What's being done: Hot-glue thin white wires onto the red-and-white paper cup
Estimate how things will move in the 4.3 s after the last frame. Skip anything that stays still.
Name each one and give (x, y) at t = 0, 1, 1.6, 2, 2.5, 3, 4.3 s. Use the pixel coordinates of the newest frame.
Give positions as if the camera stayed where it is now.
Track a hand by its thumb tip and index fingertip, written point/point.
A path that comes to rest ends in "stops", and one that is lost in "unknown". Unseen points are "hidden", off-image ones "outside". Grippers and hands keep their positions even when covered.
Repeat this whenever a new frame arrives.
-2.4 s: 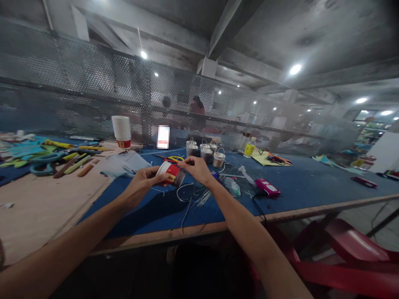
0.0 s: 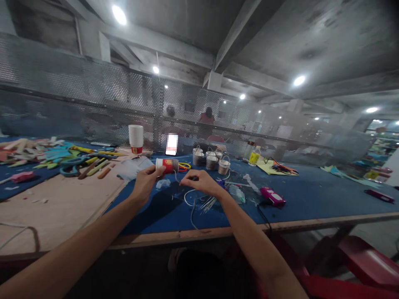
blue hot glue gun: (220, 184) (221, 180) (200, 155) (196, 164) (192, 169) stops
right hand: (180, 181)/(180, 185) (223, 182)/(226, 187) (198, 159)/(201, 167) (189, 171)/(190, 178) (185, 176)/(188, 178) stops

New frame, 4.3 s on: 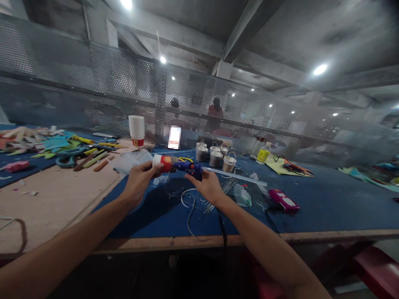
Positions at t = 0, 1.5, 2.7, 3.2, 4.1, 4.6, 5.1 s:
red-and-white paper cup: (165, 163) (164, 163) (165, 165) (166, 166) (180, 149) (185, 161) (189, 166)
blue hot glue gun: (190, 168) (189, 170) (209, 165) (216, 178) (220, 181) hidden hidden
left hand: (166, 163)/(166, 164) (165, 162)/(164, 162) (166, 164)/(165, 165) (166, 164)/(165, 164) (181, 148)/(178, 149) (187, 160)/(185, 161) (190, 165)/(190, 166)
right hand: (184, 176)/(188, 173) (184, 179)/(188, 177) (205, 166)/(208, 175) (217, 176)/(223, 183) (176, 165)/(175, 171) (195, 162)/(196, 163) (197, 160)/(197, 161)

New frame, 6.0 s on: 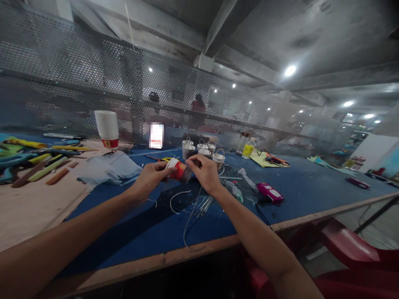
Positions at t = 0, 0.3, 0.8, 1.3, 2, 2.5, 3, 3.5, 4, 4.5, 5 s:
red-and-white paper cup: (178, 170) (179, 170) (179, 170) (180, 171) (180, 173) (176, 166) (173, 166) (168, 161) stops
blue hot glue gun: hidden hidden hidden hidden hidden hidden hidden hidden (213, 183) (210, 176) (205, 148)
thin white wire: hidden hidden hidden hidden hidden hidden hidden (181, 163) (175, 174) stops
left hand: (179, 169)/(179, 169) (180, 169)/(179, 170) (180, 168)/(179, 171) (181, 170)/(180, 172) (182, 173)/(183, 173) (178, 166)/(177, 164) (173, 160)/(172, 164) (169, 159)/(167, 159) (167, 159)/(166, 158) (166, 159)/(163, 159) (165, 158)/(161, 160)
right hand: (187, 160)/(187, 163) (187, 161)/(187, 163) (187, 161)/(187, 164) (187, 162)/(188, 165) (187, 164)/(188, 167) (191, 154)/(187, 163) (178, 175)/(184, 159) (180, 169)/(182, 173) (212, 176)/(217, 180) (214, 179)/(222, 187) (206, 156)/(206, 161)

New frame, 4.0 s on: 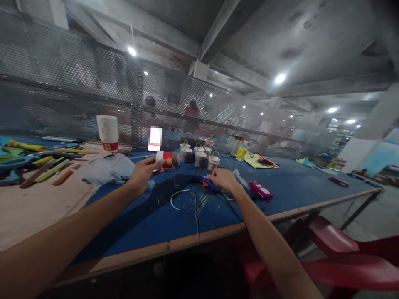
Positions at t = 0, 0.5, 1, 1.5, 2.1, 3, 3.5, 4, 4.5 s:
blue hot glue gun: (209, 183) (206, 176) (203, 151) (196, 160) (192, 165) stops
right hand: (208, 176)/(213, 180) (210, 179)/(218, 186) (203, 158)/(203, 162) (189, 166)/(192, 172) (186, 170)/(187, 167) (186, 171)/(188, 167) stops

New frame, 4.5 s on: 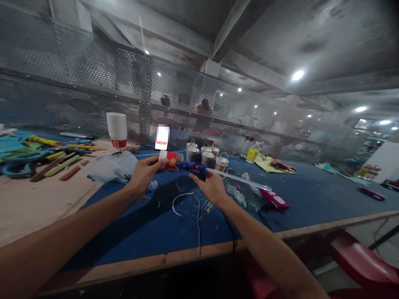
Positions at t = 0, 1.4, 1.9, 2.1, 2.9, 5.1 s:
red-and-white paper cup: (171, 161) (172, 161) (173, 163) (172, 162) (171, 160) (180, 170)
blue hot glue gun: (195, 167) (195, 167) (209, 159) (207, 164) (197, 182) (197, 182)
left hand: (172, 159)/(171, 160) (172, 159)/(171, 161) (172, 162)/(171, 163) (171, 161)/(170, 162) (171, 158)/(169, 160) (179, 166)/(178, 169)
right hand: (190, 175)/(193, 170) (190, 174)/(193, 175) (200, 164)/(201, 170) unknown

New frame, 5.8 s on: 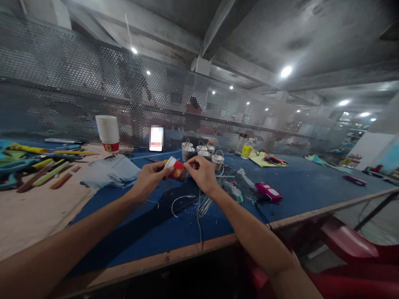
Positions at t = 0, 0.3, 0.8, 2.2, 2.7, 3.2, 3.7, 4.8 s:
red-and-white paper cup: (176, 169) (177, 170) (177, 170) (168, 161) (170, 160) (164, 160) (166, 160) (169, 164)
blue hot glue gun: (196, 180) (196, 180) (196, 180) (196, 180) (198, 181) (209, 169) (197, 144) (200, 151)
thin white wire: hidden hidden hidden (180, 161) (176, 172) (175, 176) (176, 180) hidden
left hand: (176, 167)/(175, 170) (175, 168)/(175, 172) (176, 168)/(177, 169) (166, 160)/(165, 159) (168, 163)/(167, 161) (164, 160)/(160, 159) (165, 161)/(161, 160) (167, 163)/(163, 165)
right hand: (185, 164)/(186, 166) (185, 164)/(187, 167) (188, 159)/(187, 164) (190, 167)/(193, 171) (206, 185)/(212, 189) (219, 166)/(219, 174) (212, 159)/(213, 156) (191, 162)/(193, 166)

